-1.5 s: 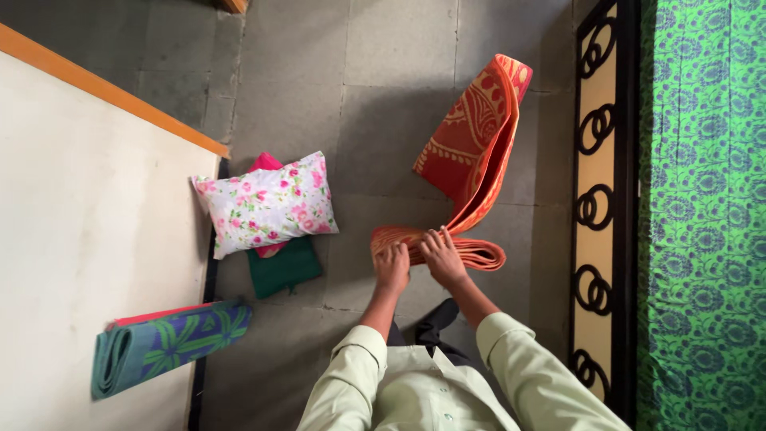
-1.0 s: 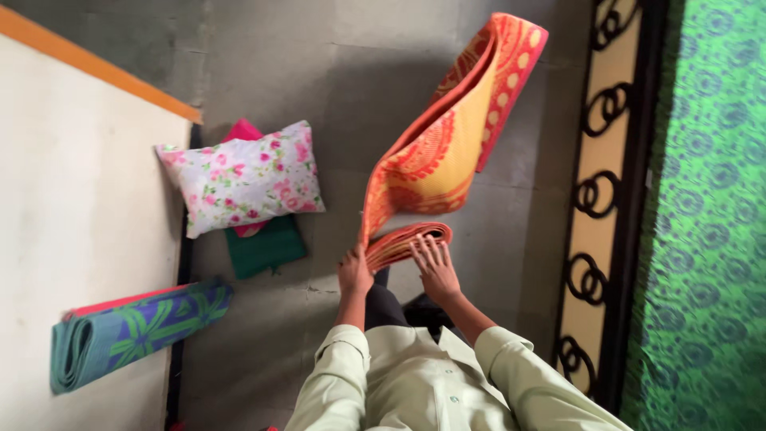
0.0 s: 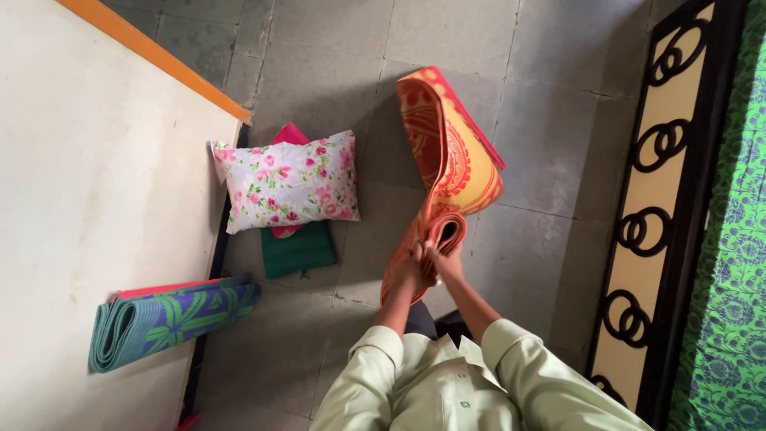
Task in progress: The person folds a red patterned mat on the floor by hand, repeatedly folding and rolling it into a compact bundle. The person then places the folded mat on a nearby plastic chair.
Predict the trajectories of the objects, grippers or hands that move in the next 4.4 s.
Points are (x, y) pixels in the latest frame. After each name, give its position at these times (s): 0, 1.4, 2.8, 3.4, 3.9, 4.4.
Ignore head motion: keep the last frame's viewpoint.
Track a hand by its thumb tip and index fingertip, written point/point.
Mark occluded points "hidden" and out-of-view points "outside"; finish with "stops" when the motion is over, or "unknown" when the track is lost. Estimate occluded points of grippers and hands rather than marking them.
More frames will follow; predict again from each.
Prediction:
red and orange patterned mat: (443, 198) (437, 274) (466, 317) (446, 326) (452, 361) (465, 374)
left hand: (437, 283)/(416, 242) (427, 283)/(418, 276) (434, 340)/(444, 337) (438, 374)/(439, 363) (438, 375)/(438, 358) (443, 388)/(458, 374)
right hand: (426, 240)/(456, 231) (449, 348)/(461, 330) (433, 382)/(421, 372) (443, 365)/(445, 363) (451, 335)/(455, 328) (473, 366)/(477, 359)

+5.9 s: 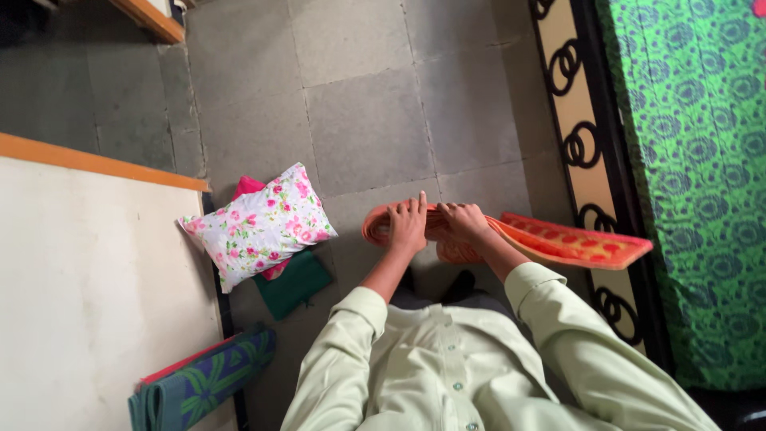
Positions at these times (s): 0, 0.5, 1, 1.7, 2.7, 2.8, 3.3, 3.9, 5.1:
red and orange patterned mat: (440, 227) (425, 185) (437, 182) (428, 191) (405, 213) (403, 222) (397, 211) (424, 231) (420, 240)
left hand: (423, 235)/(423, 193) (406, 199)/(416, 169) (424, 196)/(427, 166) (421, 215)/(415, 186) (381, 209)/(367, 209) (373, 215)/(360, 215) (371, 209)/(357, 210) (400, 248)/(360, 223) (404, 285)/(388, 267)
right hand: (441, 228)/(444, 208) (438, 199)/(426, 167) (442, 193)/(452, 163) (456, 184)/(443, 169) (440, 224)/(431, 197) (438, 229)/(425, 205) (411, 266)/(437, 214) (430, 247)/(431, 216) (455, 255)/(440, 218)

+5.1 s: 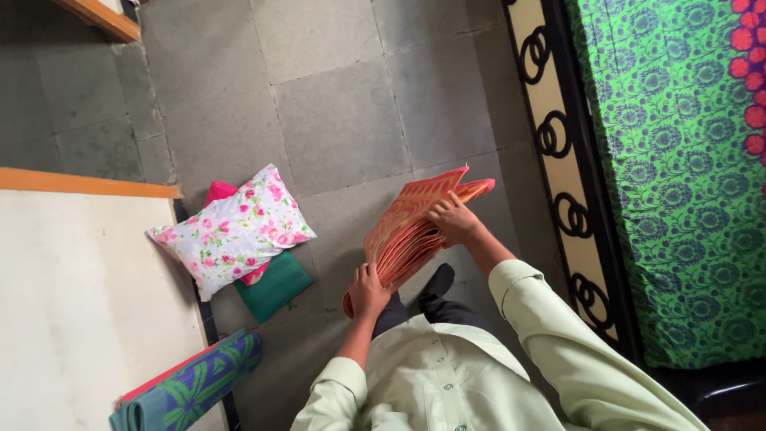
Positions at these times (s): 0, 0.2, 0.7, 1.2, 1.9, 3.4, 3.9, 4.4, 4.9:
red and orange patterned mat: (407, 233) (403, 250) (390, 250) (403, 201) (385, 228) (436, 231) (433, 222) (451, 235) (439, 221)
left hand: (393, 280)/(375, 263) (391, 295)/(372, 277) (372, 288)/(350, 276) (410, 250)/(383, 239) (397, 242)/(367, 238) (377, 272)/(368, 255) (375, 275)/(364, 258) (374, 277)/(355, 260) (369, 269)/(339, 255)
right hand: (443, 247)/(426, 210) (437, 254)/(432, 217) (435, 217)/(437, 213) (430, 222)/(437, 194) (421, 245)/(398, 233) (452, 236)/(452, 224) (421, 235)/(434, 218) (430, 254)/(409, 246) (429, 237)/(406, 234)

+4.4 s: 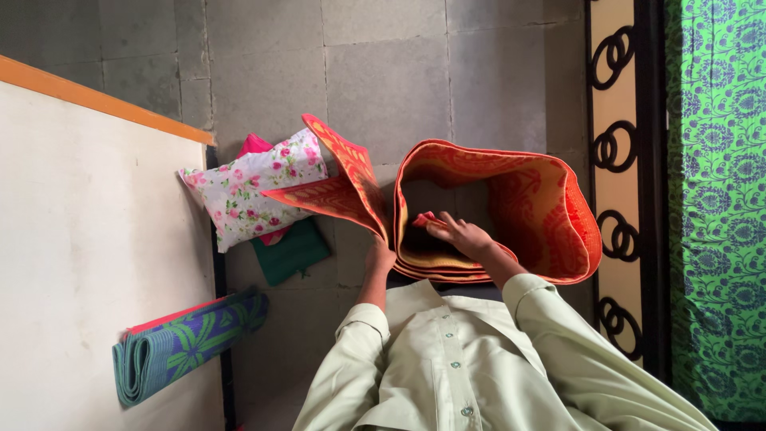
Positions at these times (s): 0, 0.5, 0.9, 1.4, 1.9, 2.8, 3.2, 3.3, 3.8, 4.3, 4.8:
red and orange patterned mat: (479, 221) (469, 205) (450, 212) (470, 197) (464, 188) (489, 202) (498, 218) (499, 220) (483, 257) (493, 239) (505, 250)
left hand: (390, 250)/(374, 229) (388, 241)/(359, 221) (372, 235)/(363, 227) (382, 250)/(377, 244) (397, 268)/(372, 248) (409, 291)/(416, 273) (399, 291)/(398, 275) (402, 297)/(393, 283) (419, 238)/(401, 230) (418, 231)/(397, 222) (465, 226)/(441, 229)
right hand: (454, 237)/(434, 224) (455, 220)/(432, 213) (492, 186)/(497, 180) (548, 211)/(542, 205) (427, 234)/(425, 238) (418, 249)/(410, 259) (418, 289)/(413, 305) (418, 280)/(414, 301) (412, 259)/(417, 246) (430, 281)/(436, 268) (440, 285)/(448, 256)

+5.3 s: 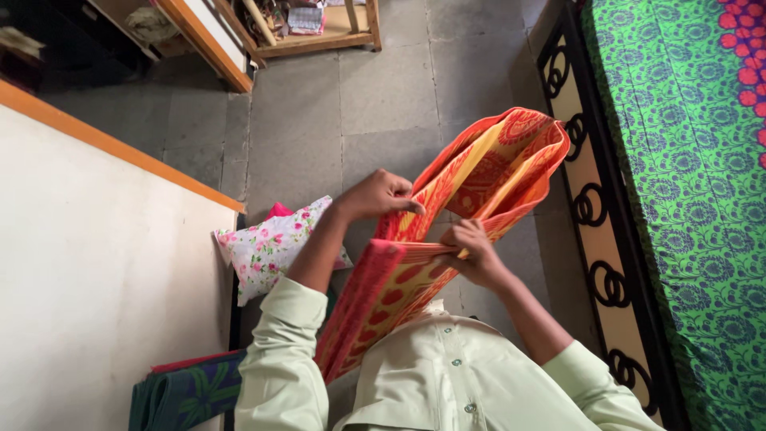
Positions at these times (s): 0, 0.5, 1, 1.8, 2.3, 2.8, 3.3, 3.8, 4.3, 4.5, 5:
red and orange patterned mat: (455, 221) (461, 212) (443, 219) (421, 241) (410, 228) (412, 234) (418, 226) (459, 203) (471, 222) (470, 223) (458, 194)
left hand: (424, 210)/(395, 206) (423, 198)/(438, 217) (437, 235)/(409, 232) (409, 200)/(408, 194) (414, 198)/(396, 190) (433, 199)/(415, 179) (404, 236)/(381, 209) (416, 176)/(424, 159) (420, 180)/(423, 171) (437, 201)/(420, 182) (389, 185)/(409, 157)
right hand: (437, 261)/(444, 250) (461, 240)/(459, 219) (447, 222)/(464, 218) (439, 201)/(444, 204) (446, 152)/(464, 120) (436, 189)/(434, 170) (486, 175)/(487, 145) (519, 180)/(520, 137) (495, 207)/(501, 180) (494, 203)/(495, 176) (504, 171)/(485, 137)

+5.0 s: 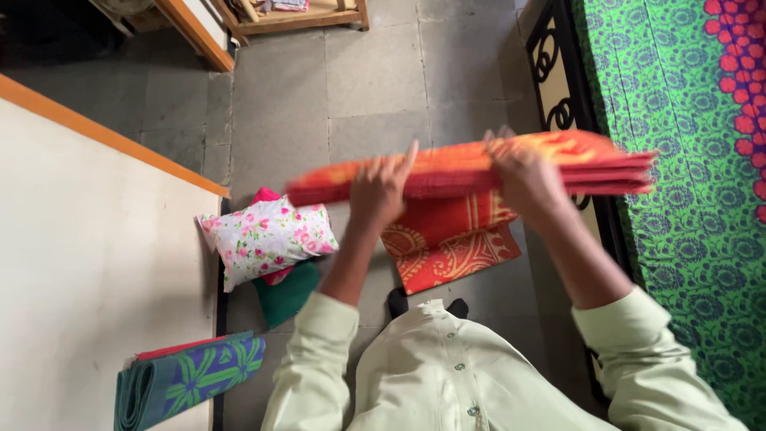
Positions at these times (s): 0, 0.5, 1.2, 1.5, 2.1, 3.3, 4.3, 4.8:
red and orange patterned mat: (461, 192) (440, 249) (556, 40) (447, 144) (442, 256) (446, 222) (449, 288) (473, 261)
left hand: (389, 182)/(410, 153) (413, 284)/(416, 280) (453, 107)/(460, 95) (414, 238)/(423, 226) (401, 234)/(412, 224) (405, 171)/(416, 157) (412, 269)/(420, 265) (388, 237)/(333, 207)
right hand: (508, 168)/(489, 133) (469, 290)/(465, 280) (583, 132)/(633, 65) (484, 241)/(469, 224) (467, 234)/(459, 221) (480, 174)/(480, 156) (468, 276)/(467, 255) (486, 251)/(485, 224)

